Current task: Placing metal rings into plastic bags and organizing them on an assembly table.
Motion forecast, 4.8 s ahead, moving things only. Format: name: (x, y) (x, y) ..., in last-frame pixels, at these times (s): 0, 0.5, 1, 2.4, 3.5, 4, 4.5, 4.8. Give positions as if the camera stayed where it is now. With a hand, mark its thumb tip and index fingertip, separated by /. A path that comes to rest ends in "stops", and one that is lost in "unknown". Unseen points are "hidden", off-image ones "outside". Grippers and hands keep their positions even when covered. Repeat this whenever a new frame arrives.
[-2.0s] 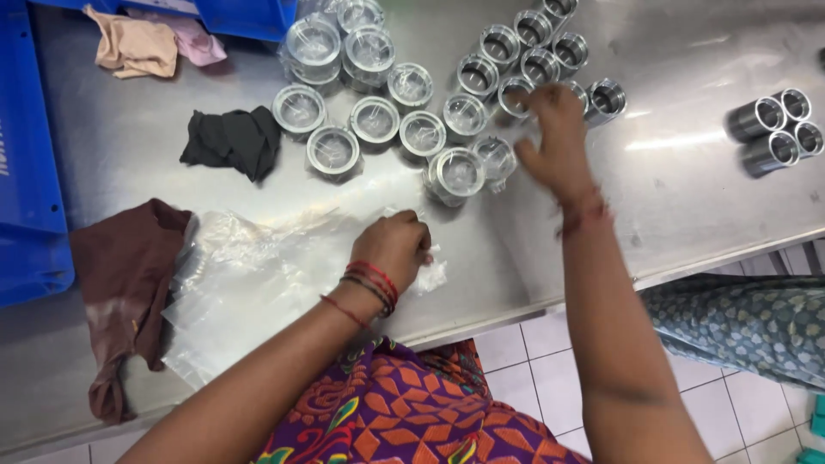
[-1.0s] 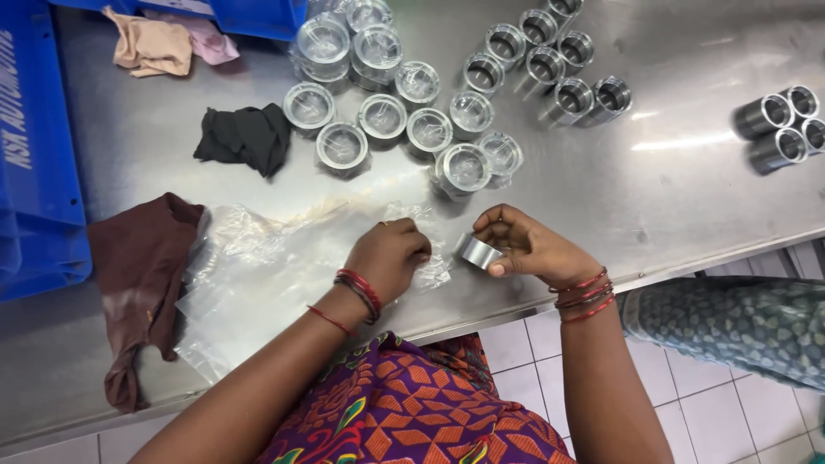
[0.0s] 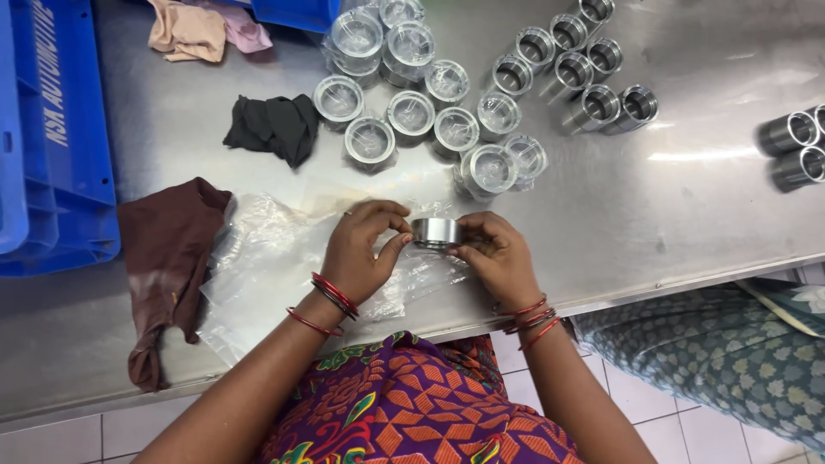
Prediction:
shiny metal ring: (436, 233) (423, 227) (390, 225) (532, 228) (529, 198) stops
shiny metal ring: (638, 104) (638, 104) (638, 104) (638, 104) (534, 258) (461, 239) (531, 255) (548, 236)
clear plastic bag: (432, 251) (417, 254) (394, 267) (532, 227) (529, 198) stops
left hand: (410, 238)/(407, 229) (393, 238)/(393, 231) (386, 234)/(386, 218) (433, 241)/(442, 231) (429, 268)/(429, 260) (427, 271)/(425, 260) (419, 257)/(414, 249) (417, 256)/(417, 249)
right hand: (458, 249)/(460, 225) (446, 249)/(450, 226) (391, 240)/(399, 207) (518, 232)/(527, 222) (529, 280)/(529, 229) (445, 264)/(461, 224) (501, 274)/(539, 235) (447, 257)/(442, 237)

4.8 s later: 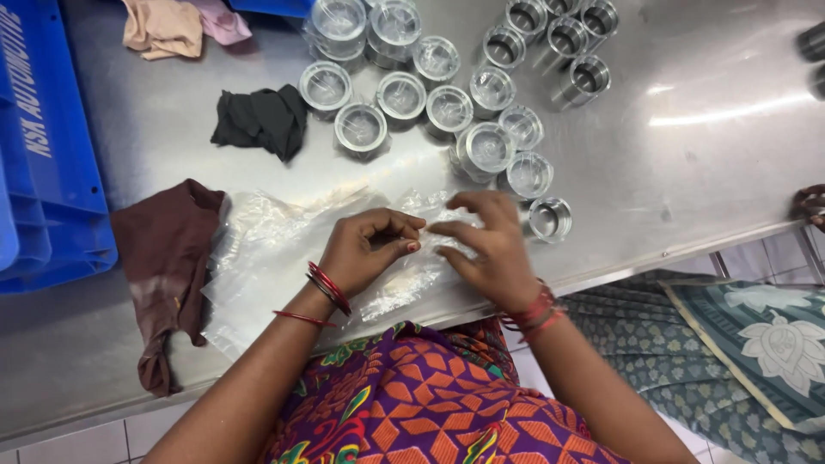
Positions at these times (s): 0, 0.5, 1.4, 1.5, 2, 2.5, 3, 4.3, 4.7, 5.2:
shiny metal ring: (549, 219) (549, 219) (410, 243) (413, 241) (427, 233) (441, 224) (558, 165) (537, 163) stops
shiny metal ring: (589, 75) (589, 75) (589, 75) (589, 75) (589, 75) (589, 75) (589, 75) (589, 75) (579, 171) (521, 206)
clear plastic bag: (423, 251) (446, 248) (405, 259) (409, 260) (408, 232) (444, 234) (558, 165) (537, 163) stops
left hand: (416, 247)/(415, 241) (417, 253)/(415, 247) (405, 241)/(403, 232) (397, 233)/(397, 221) (390, 196)/(387, 196) (424, 261)/(421, 242) (414, 234)/(410, 215) (428, 253)/(425, 247) (431, 255)/(428, 246) (439, 243)/(434, 240)
right hand: (446, 247)/(439, 227) (512, 246)/(573, 183) (414, 260)/(417, 233) (404, 248)/(413, 220) (430, 263)/(448, 204) (443, 221)/(438, 198) (553, 174)/(569, 162) (565, 129)/(626, 85) (580, 196)/(598, 137) (480, 250)/(484, 220)

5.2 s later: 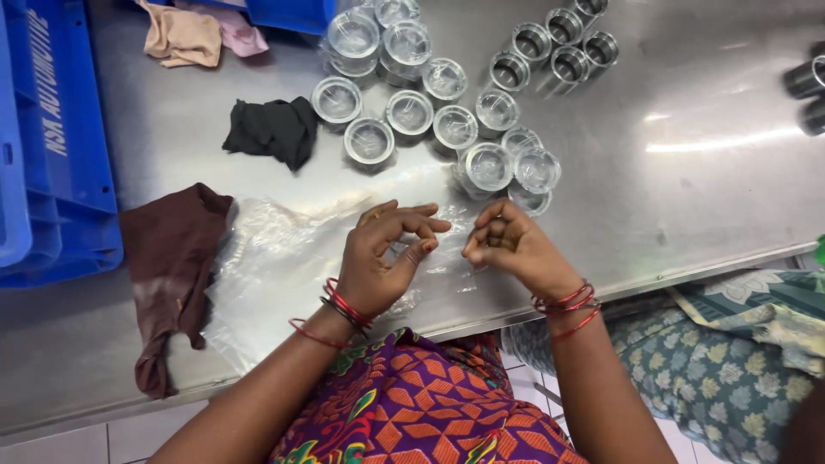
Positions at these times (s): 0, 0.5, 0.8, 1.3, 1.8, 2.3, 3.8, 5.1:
shiny metal ring: (516, 211) (458, 245) (464, 253) (552, 221) (561, 219) stops
shiny metal ring: (508, 72) (508, 72) (508, 72) (508, 72) (508, 72) (508, 72) (448, 254) (429, 108)
clear plastic bag: (449, 251) (470, 256) (463, 253) (551, 221) (561, 219) stops
clear plastic bag: hidden hidden hidden hidden (453, 255) (449, 245) (445, 250) (429, 108)
left hand: (437, 247)/(432, 243) (445, 264)/(446, 255) (440, 273)/(439, 261) (436, 253)/(435, 245) (442, 250)/(442, 246) (423, 241)/(425, 237) (432, 249)/(434, 242) (442, 248)/(438, 243)
right hand: (475, 255)/(479, 226) (431, 257)/(438, 226) (488, 252)/(452, 233) (546, 263)/(550, 226) (477, 245)/(472, 241) (489, 239)/(490, 227) (461, 254)/(465, 238) (444, 135)/(437, 106)

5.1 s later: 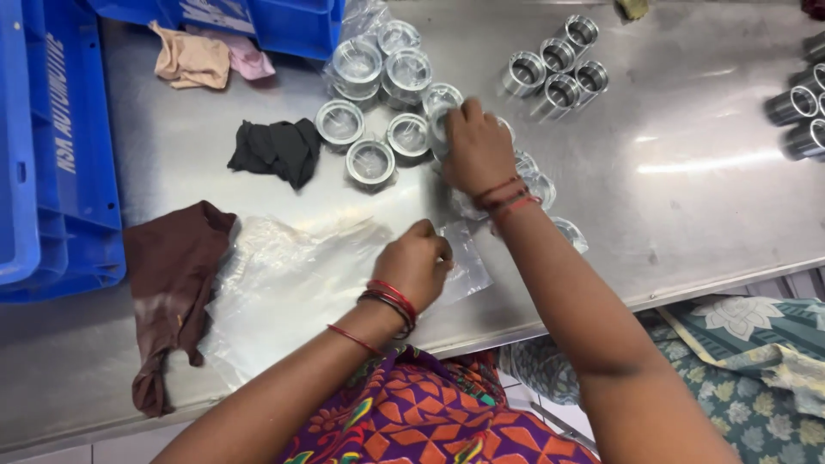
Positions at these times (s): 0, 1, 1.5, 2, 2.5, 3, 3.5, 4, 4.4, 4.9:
shiny metal ring: (445, 126) (462, 132) stops
shiny metal ring: (562, 92) (562, 92) (568, 97) (524, 274) (486, 254) (450, 234) (411, 146) (409, 121) stops
clear plastic bag: (445, 126) (462, 132) stops
clear plastic bag: hidden (467, 271) (460, 276) (465, 269) (455, 258) (451, 250) (411, 146) (409, 121) stops
clear plastic bag: hidden hidden hidden hidden hidden hidden hidden hidden (448, 259) (458, 272)
left hand: (451, 263)/(448, 258) (447, 269)/(448, 263) (451, 282)/(446, 275) (450, 275)/(447, 270) (445, 251)/(438, 249) (434, 282)/(433, 269) (401, 245)/(400, 218) (436, 252)/(426, 242) (442, 261)/(440, 254) (451, 268)/(451, 264)
right hand: (458, 152)/(452, 125) (482, 280)/(489, 261) (535, 110)/(589, 81) (532, 299)/(515, 239) (464, 289)/(463, 245) (442, 245)/(448, 232) (418, 162)/(416, 133) (501, 217)/(473, 187) (474, 242)/(467, 235) (548, 98)/(536, 50)

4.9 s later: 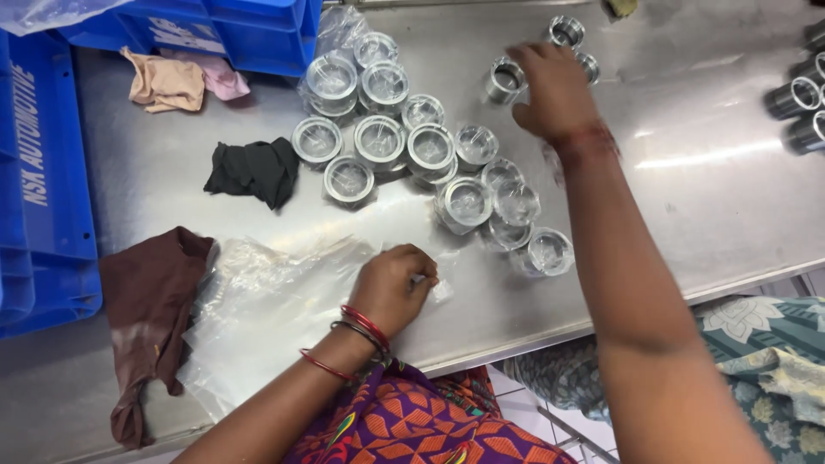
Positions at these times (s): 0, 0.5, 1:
shiny metal ring: (507, 76) (560, 156) (472, 288)
clear plastic bag: (438, 284) (445, 282) (455, 291)
right hand: (523, 100)/(507, 52) (545, 182)/(554, 133) (474, 296)/(481, 263)

